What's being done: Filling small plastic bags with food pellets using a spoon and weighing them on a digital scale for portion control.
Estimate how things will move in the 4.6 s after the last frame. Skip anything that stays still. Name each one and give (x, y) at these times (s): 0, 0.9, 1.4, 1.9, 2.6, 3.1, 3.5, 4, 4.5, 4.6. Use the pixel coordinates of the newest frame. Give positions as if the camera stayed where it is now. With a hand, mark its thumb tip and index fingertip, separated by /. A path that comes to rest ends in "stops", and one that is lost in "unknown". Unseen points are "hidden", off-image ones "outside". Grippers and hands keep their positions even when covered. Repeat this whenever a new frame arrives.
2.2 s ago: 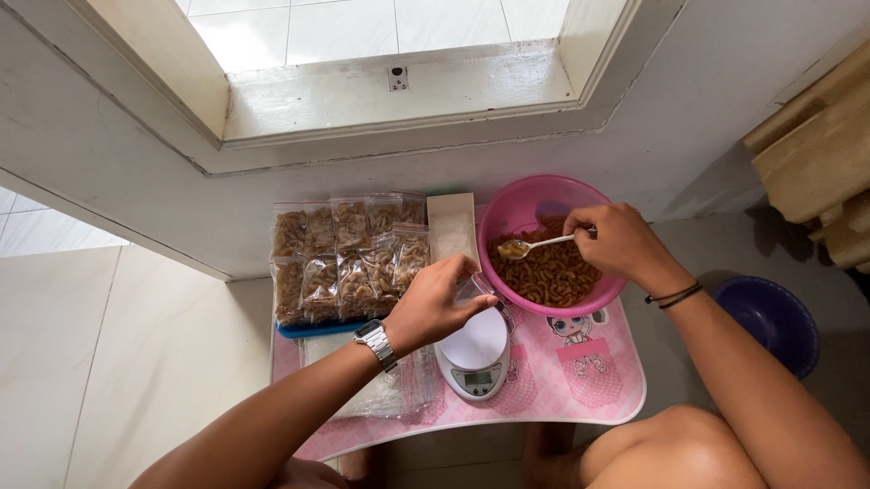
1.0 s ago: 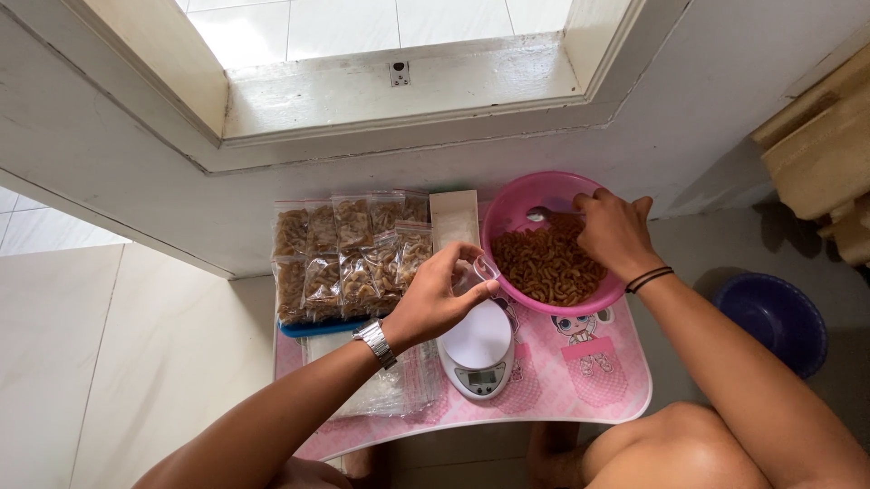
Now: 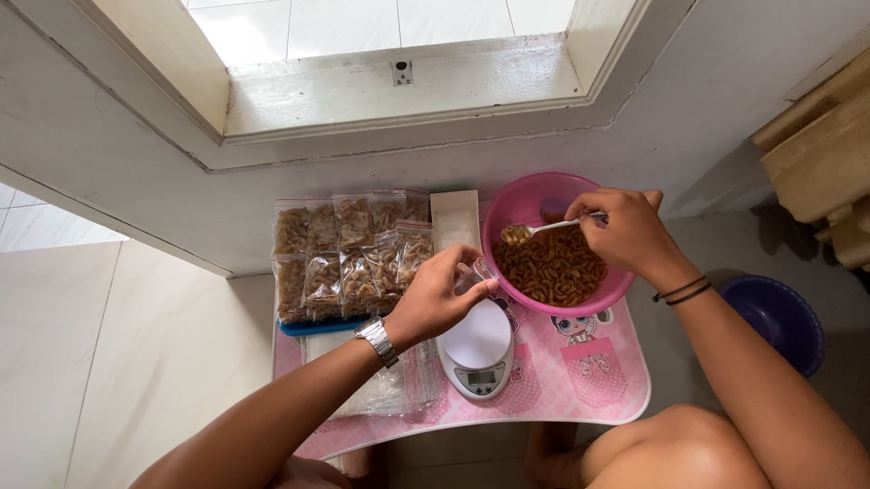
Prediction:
metal spoon: (551, 227) (561, 214) (540, 237) (540, 227) (556, 220) (541, 238) (550, 224) (528, 227) (560, 225) (551, 232)
right hand: (586, 220)/(568, 223) (598, 227)/(578, 212) (574, 237)/(552, 235) (578, 225)/(556, 223) (591, 231)/(570, 218) (577, 239)/(553, 239) (582, 223)/(571, 220) (565, 228)/(553, 225) (594, 243)/(574, 225) (581, 243)/(556, 229)

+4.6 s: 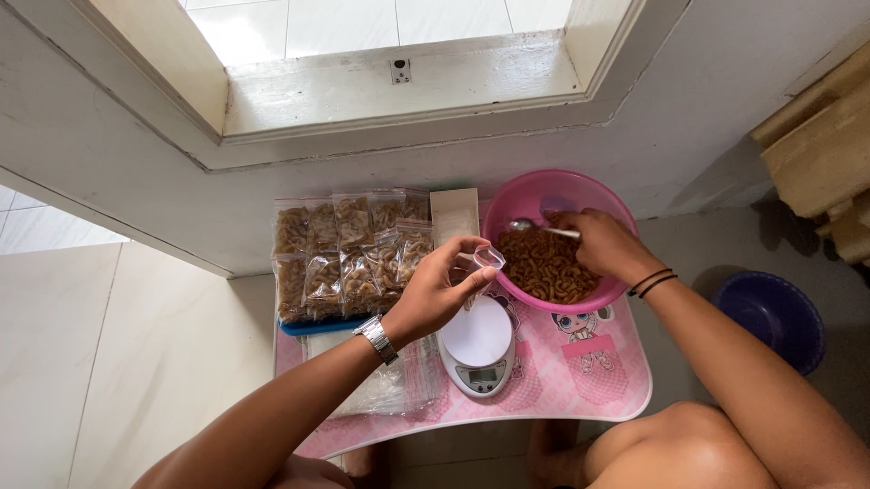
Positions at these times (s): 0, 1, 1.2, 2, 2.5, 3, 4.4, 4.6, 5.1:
metal spoon: (552, 230) (526, 235) (536, 213) (541, 236) (538, 225) (551, 222) (531, 219) (547, 216) (549, 229)
right hand: (582, 241)/(557, 227) (569, 229)/(547, 227) (576, 214)/(559, 211) (573, 239)/(552, 237) (580, 229)/(558, 224) (585, 223)/(572, 222) (578, 214)/(562, 213) (589, 210)/(575, 210) (575, 232)/(560, 229)

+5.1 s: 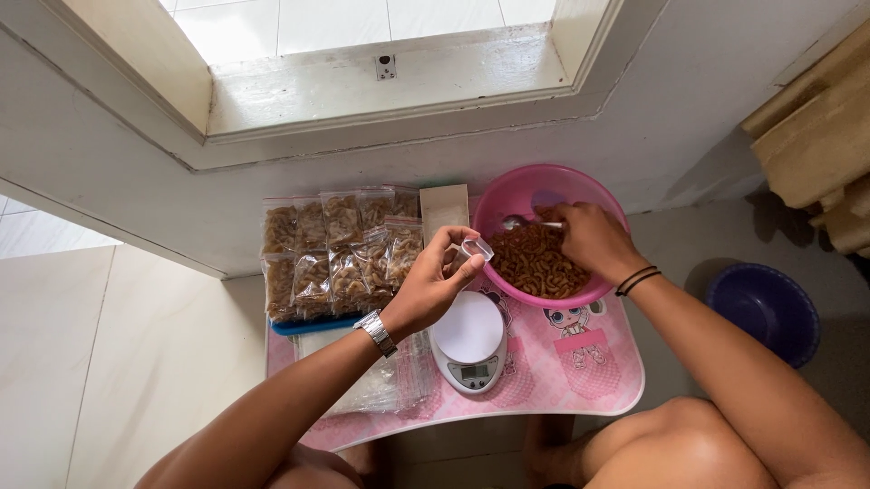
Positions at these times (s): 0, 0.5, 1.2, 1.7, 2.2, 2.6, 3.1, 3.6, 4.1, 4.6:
metal spoon: (542, 224) (534, 232) (519, 218) (550, 209) (537, 248) (552, 225) (554, 213) (540, 195) (560, 208) (546, 233)
small clear zip bag: (469, 257) (471, 257) (476, 246) (471, 251) (460, 269) (472, 248) (486, 233) (491, 223) (485, 226) (478, 231)
left hand: (482, 260)/(479, 239) (488, 259)/(478, 238) (475, 249)/(480, 238) (478, 250)/(480, 228) (464, 271)/(468, 251) (485, 244)/(480, 225) (494, 225)/(489, 207) (492, 218)/(499, 204) (481, 219)/(492, 203) (477, 225)/(484, 205)
right hand: (568, 226)/(553, 224) (562, 231)/(550, 234) (560, 218)/(544, 216) (582, 214)/(568, 215) (562, 255)/(544, 250) (587, 230)/(566, 226) (595, 220)/(578, 210) (582, 204)/(569, 194) (596, 220)/(572, 205) (571, 238)/(549, 226)

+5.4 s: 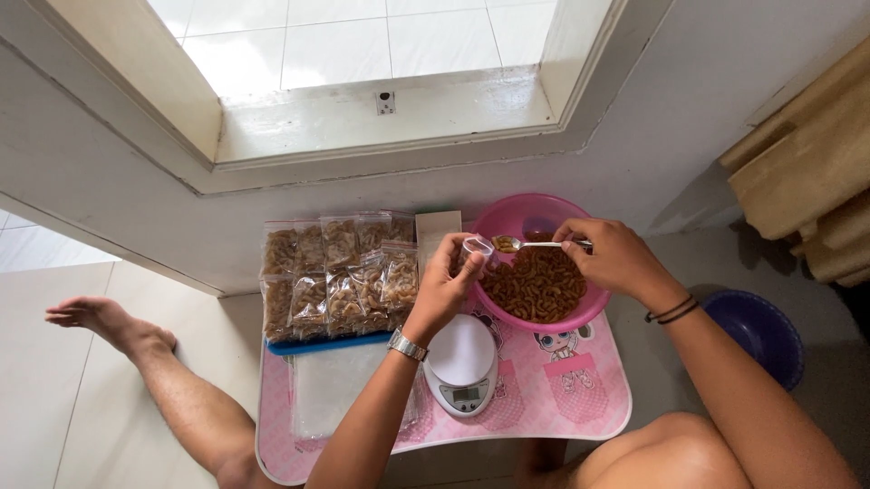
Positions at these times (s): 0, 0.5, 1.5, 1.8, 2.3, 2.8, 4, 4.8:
metal spoon: (538, 244) (541, 230) (550, 254) (531, 271) (537, 242) (525, 227) (534, 246) (535, 245)
left hand: (482, 252)/(478, 237) (497, 251)/(490, 238) (483, 252)/(480, 241) (483, 255)/(480, 244) (479, 262)/(474, 248) (473, 258)/(479, 248) stops
right hand: (565, 246)/(555, 243) (569, 223)/(557, 208) (577, 257)/(553, 246) (554, 269)/(535, 261) (559, 240)/(550, 233) (555, 236)/(549, 230) (572, 247)/(549, 241) (567, 257)/(544, 243)

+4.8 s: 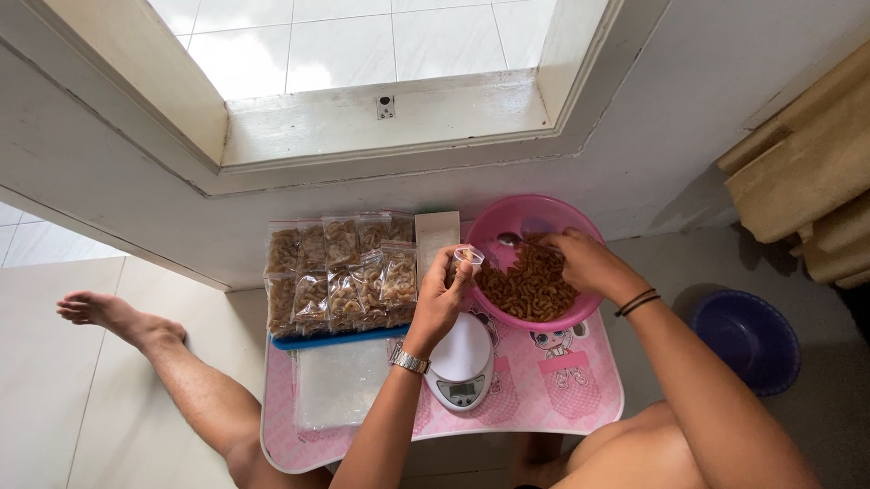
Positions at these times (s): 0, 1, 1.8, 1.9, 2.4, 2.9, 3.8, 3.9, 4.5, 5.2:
metal spoon: (531, 244) (536, 237) (541, 258) (534, 268) (537, 306) stops
small clear zip bag: (464, 265) (472, 269) (466, 273) (467, 272) (478, 276) (482, 279) (482, 283) (482, 284) (489, 289) (493, 288)
left hand: (465, 261)/(471, 251) (475, 266)/(480, 256) (477, 271)/(466, 261) (478, 272)/(463, 262) (468, 265)/(471, 261) (481, 269)/(481, 265) (482, 268)/(484, 273) (480, 268)/(483, 273) (488, 274)/(490, 279) (483, 268)/(485, 270)
right hand: (563, 256)/(541, 242) (573, 237)/(555, 232) (580, 277)/(550, 258) (573, 287)/(542, 265) (512, 262)/(500, 246) (506, 269)/(492, 274) (494, 277)/(492, 262) (494, 278)/(491, 266) (498, 281)/(502, 280) (504, 267)/(506, 272)

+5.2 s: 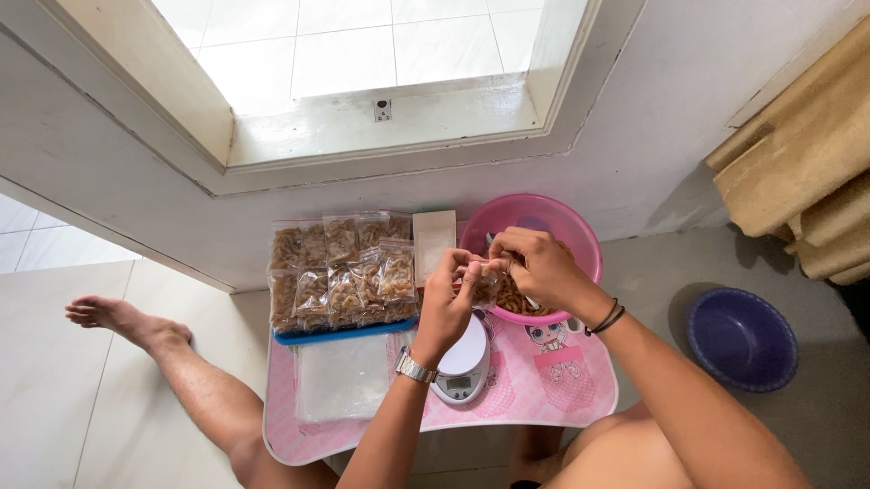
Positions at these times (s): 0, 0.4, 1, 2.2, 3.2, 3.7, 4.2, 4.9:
small clear zip bag: (485, 281) (480, 271) (464, 331) (470, 320) (467, 287) (464, 287) (465, 287) (457, 288)
left hand: (475, 262)/(478, 265) (500, 294)/(471, 260) (456, 349)/(454, 320) (481, 339)/(466, 308) (482, 297)/(462, 271) (481, 294)/(465, 270) (479, 292)/(472, 272) (468, 287)/(465, 272)
right hand: (496, 261)/(497, 265) (488, 251)/(500, 262) (494, 269)/(493, 259) (493, 277)/(493, 281) (475, 256)/(509, 276) (476, 282)/(480, 286) (478, 291)/(483, 291) (491, 259)/(475, 249)

